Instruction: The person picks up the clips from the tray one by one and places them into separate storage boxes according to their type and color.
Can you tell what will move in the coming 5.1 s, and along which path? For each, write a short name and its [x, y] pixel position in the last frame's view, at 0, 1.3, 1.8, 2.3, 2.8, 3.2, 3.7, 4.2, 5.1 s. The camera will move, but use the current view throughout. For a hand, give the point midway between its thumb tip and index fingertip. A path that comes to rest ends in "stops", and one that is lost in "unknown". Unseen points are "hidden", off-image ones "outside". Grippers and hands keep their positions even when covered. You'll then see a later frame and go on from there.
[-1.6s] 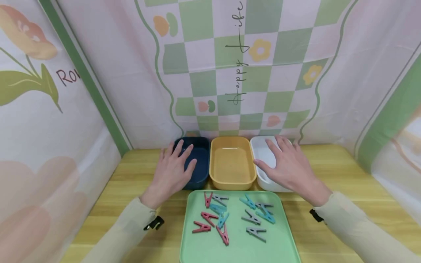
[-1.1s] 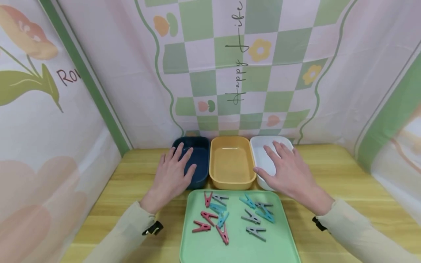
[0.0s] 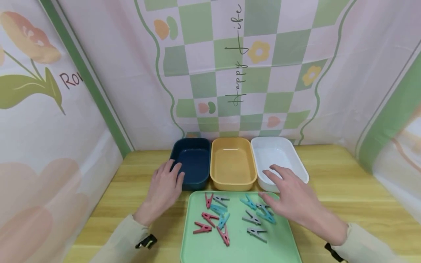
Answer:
left hand: [191, 169] [180, 181] stops
right hand: [271, 183] [265, 218] [267, 226] [268, 232] [269, 235] [269, 236] stops

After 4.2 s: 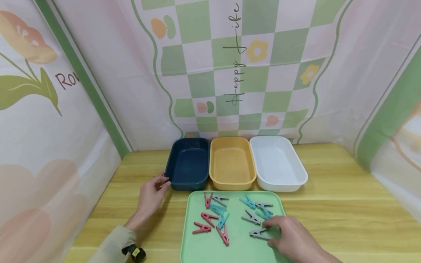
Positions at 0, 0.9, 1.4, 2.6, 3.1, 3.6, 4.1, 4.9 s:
gray clothespin: [258, 235] [257, 234] [257, 231] [252, 202] [246, 185] [234, 172] [222, 163] [203, 157]
right hand: [273, 236] [272, 234] [272, 231] [269, 201] [262, 185] [249, 170] [236, 161] [217, 156]

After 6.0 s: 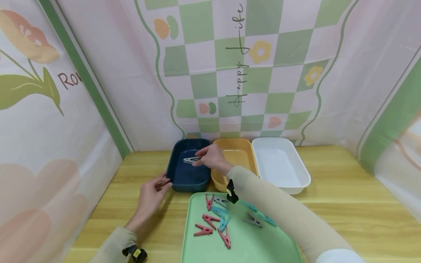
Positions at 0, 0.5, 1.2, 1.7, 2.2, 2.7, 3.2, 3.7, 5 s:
gray clothespin: [190, 160] [189, 161] [191, 173] stops
turquoise clothespin: [270, 221] [270, 221] [270, 221] [270, 221] [270, 221] [270, 221] [270, 221] [267, 223] [257, 231]
right hand: [203, 160] [202, 161] [206, 163] [218, 175] [243, 194] [269, 207] [278, 211] [276, 221] [272, 231]

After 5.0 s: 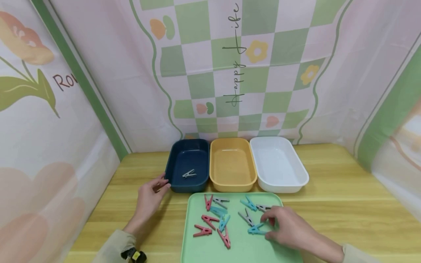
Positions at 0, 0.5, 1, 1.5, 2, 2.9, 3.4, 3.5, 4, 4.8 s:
turquoise clothespin: [256, 230] [250, 230] [251, 227] [251, 224] [251, 222] [249, 201] [250, 178] [249, 175] [241, 157] [233, 151]
right hand: [271, 230] [266, 232] [266, 226] [268, 224] [268, 222] [268, 198] [267, 179] [266, 174] [258, 157] [248, 151]

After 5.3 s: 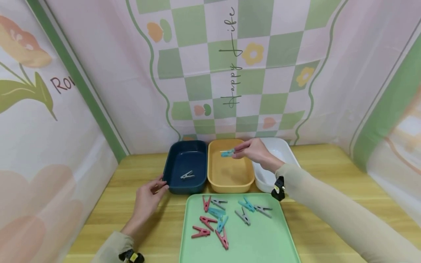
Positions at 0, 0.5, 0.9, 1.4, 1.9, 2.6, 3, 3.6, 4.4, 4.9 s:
turquoise clothespin: [228, 153] [226, 156] [225, 158] [223, 161] [226, 174] stops
right hand: [242, 153] [240, 155] [238, 156] [236, 159] [241, 158] [249, 168] [249, 187] [246, 215] [234, 232] [232, 237]

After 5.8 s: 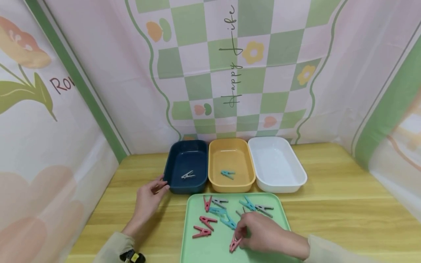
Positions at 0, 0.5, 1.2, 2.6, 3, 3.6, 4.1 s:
red clothespin: [236, 243] [239, 244] [239, 243] [240, 242] [240, 241] [238, 234] [240, 226]
right hand: [248, 243] [256, 246] [251, 241] [254, 242] [253, 239] [252, 233] [254, 225]

